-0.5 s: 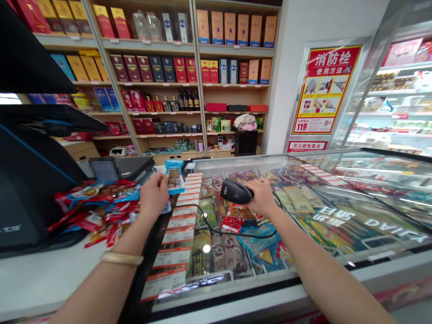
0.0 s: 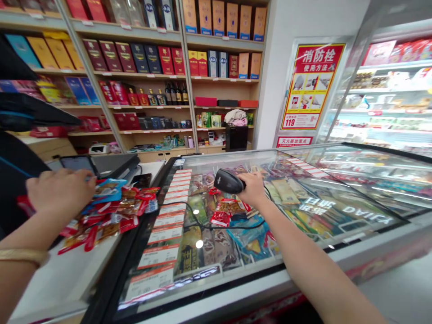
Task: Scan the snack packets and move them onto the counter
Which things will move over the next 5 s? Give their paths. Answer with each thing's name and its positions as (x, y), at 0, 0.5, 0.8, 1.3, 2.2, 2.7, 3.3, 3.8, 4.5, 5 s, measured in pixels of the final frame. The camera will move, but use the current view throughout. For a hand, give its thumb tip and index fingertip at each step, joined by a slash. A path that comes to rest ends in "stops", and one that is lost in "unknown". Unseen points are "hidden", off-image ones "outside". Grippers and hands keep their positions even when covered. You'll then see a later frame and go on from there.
black barcode scanner: (229, 182) (231, 178) (231, 178) (228, 184) (221, 193) (227, 189) (231, 183) (232, 178) (232, 179) (220, 193)
red snack packet: (221, 215) (223, 215) (225, 207) (192, 186) (189, 189) (134, 180) hidden hidden (53, 197) (53, 197)
red snack packet: (238, 206) (238, 206) (238, 206) (238, 206) (238, 206) (238, 206) (238, 206) (234, 208) (197, 194) (180, 189)
left hand: (108, 176)/(98, 184) (224, 208)/(215, 208) (224, 215)/(218, 199) (185, 194)/(187, 178) (184, 197)/(188, 180) (142, 181)/(138, 175) (100, 173)/(93, 174) (228, 210)/(227, 199) (197, 194)/(191, 187) (179, 189)/(174, 188)
right hand: (235, 190)/(233, 183) (237, 186)/(236, 180) (237, 187)/(236, 179) (233, 192)/(231, 184) (228, 199)/(225, 192) (232, 195)/(229, 189) (236, 190)/(233, 184) (236, 186)/(236, 179) (237, 188)/(236, 180) (227, 200)/(224, 192)

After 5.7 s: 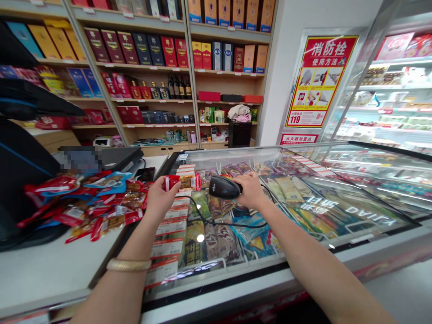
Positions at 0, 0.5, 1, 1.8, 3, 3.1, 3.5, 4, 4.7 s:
black barcode scanner: (225, 187) (228, 185) (232, 179) (239, 171) (221, 191) (221, 191) (221, 191) (222, 191) (229, 189)
red snack packet: (184, 182) (115, 166) (112, 180) hidden (96, 187) (96, 187) (96, 187) (96, 187) hidden
red snack packet: (219, 187) (219, 187) (219, 187) (221, 177) (183, 187) (183, 187) (184, 187) (183, 187) (117, 163)
left hand: (181, 182)/(176, 183) (115, 173)/(120, 170) (124, 176)/(121, 171) (222, 185)/(228, 178) (175, 185)/(177, 184) (175, 185)/(177, 184) (174, 185)/(177, 185) (175, 185)/(178, 184) (127, 177)/(131, 169)
right hand: (229, 196)/(228, 187) (232, 193)/(230, 185) (238, 186)/(236, 180) (243, 180)/(243, 173) (229, 198)/(226, 189) (229, 198)/(225, 189) (229, 198)/(225, 190) (229, 197)/(226, 190) (235, 194)/(232, 186)

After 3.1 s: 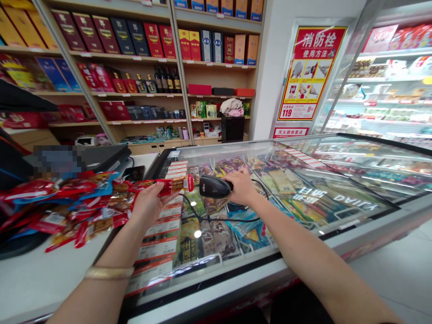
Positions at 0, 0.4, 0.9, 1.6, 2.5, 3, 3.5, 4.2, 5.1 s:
black barcode scanner: (215, 187) (214, 187) (216, 187) (223, 184) (228, 174) (228, 178) (230, 175) (230, 176) (216, 189)
red snack packet: (175, 185) (175, 185) (174, 185) (95, 163) hidden hidden hidden hidden hidden
red snack packet: hidden hidden hidden hidden hidden (143, 185) (153, 182) (170, 179) (175, 182)
left hand: (166, 183)/(168, 183) (165, 184)/(168, 183) (166, 183)/(169, 183) (111, 177)/(115, 169) (143, 179)/(143, 170) (148, 189)/(149, 189) unknown
right hand: (222, 193)/(219, 185) (223, 194)/(219, 185) (223, 193)/(220, 185) (229, 189)/(226, 182) (234, 184)/(233, 176) (234, 187)/(233, 180) (235, 184)/(235, 178) (235, 185)/(233, 175) (222, 197)/(220, 187)

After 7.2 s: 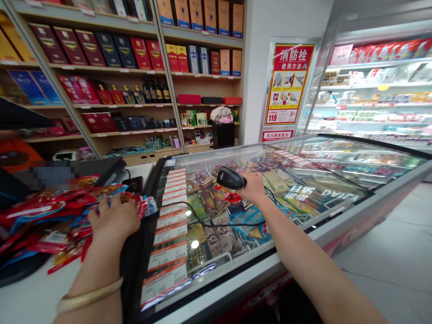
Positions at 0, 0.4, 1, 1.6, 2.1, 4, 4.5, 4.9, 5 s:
black barcode scanner: (230, 178) (229, 179) (228, 179) (220, 190) (218, 195) (227, 179) stops
red snack packet: hidden hidden (143, 195) (181, 194) (181, 197) (217, 195) stops
left hand: (129, 218)/(133, 203) (136, 204)/(139, 204) (151, 192)/(151, 189) (177, 195)/(187, 192) (179, 197)/(187, 195) unknown
right hand: (234, 187)/(234, 182) (232, 188)/(233, 181) (229, 188)/(231, 182) (226, 197)/(223, 187) (225, 200)/(221, 191) (231, 186)/(231, 180) (230, 188)/(230, 181) stops

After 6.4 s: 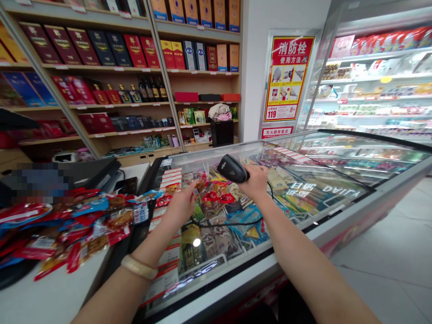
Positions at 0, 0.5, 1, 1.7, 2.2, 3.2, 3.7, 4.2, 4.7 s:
black barcode scanner: (232, 169) (232, 170) (229, 172) (227, 176) (219, 188) (235, 169) (233, 171) (231, 173) (230, 174)
red snack packet: (199, 184) (224, 185) (221, 189) (221, 189) (221, 189) (221, 189) hidden hidden hidden
red snack packet: (165, 198) (165, 198) (173, 198) (169, 184) (175, 184) (194, 187) (214, 201) stops
blue snack packet: (150, 196) (150, 196) (150, 196) (150, 196) (150, 196) (150, 196) (150, 196) (157, 193) (162, 188)
left hand: (190, 198)/(197, 181) (219, 191)/(222, 178) (174, 199)/(169, 194) (168, 188)/(170, 187) (175, 185)/(175, 183) (193, 190)/(196, 189) (203, 196)/(206, 187) (149, 200)/(152, 198) (156, 199)/(161, 187)
right hand: (235, 179)/(235, 172) (235, 178)/(237, 173) (234, 182)/(234, 174) (231, 185)/(230, 177) (223, 195)/(222, 187) (237, 178)/(238, 172) (235, 180)/(237, 176) (233, 182)/(235, 176) (231, 183)/(233, 178)

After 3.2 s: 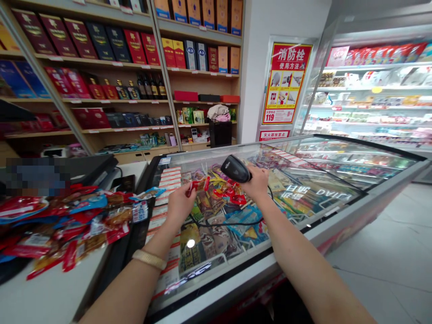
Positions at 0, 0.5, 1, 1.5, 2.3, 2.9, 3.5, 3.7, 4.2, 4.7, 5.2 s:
black barcode scanner: (236, 169) (234, 171) (232, 174) (230, 175) (220, 186) (218, 188) (235, 168) (235, 169) (232, 171) (230, 175) (226, 177)
red snack packet: (198, 185) (218, 200) (218, 200) (218, 200) (218, 200) (218, 200) hidden hidden hidden hidden hidden
blue snack packet: (150, 193) (150, 193) (157, 191) (162, 187) (179, 176) (184, 177) (220, 186) (227, 190) (227, 194) stops
clear snack packet with blue label: (134, 212) (134, 212) (134, 212) (134, 212) (134, 212) (134, 212) (134, 212) (134, 212) (143, 205) (153, 197) (165, 187)
left hand: (193, 190)/(196, 188) (204, 195)/(207, 187) (149, 198)/(151, 196) (156, 197)/(160, 186) (182, 186)/(178, 174) (185, 188)/(182, 175) (218, 195)/(217, 183) (224, 204)/(226, 189) (161, 205)/(164, 189) unknown
right hand: (237, 179)/(239, 173) (236, 181)/(238, 176) (233, 182)/(235, 177) (232, 184)/(234, 178) (225, 194)/(223, 185) (223, 196)/(222, 188) (237, 178)/(239, 172) (237, 179)/(238, 172) (234, 181)/(236, 175) (232, 184)/(233, 177) (229, 186)/(229, 179)

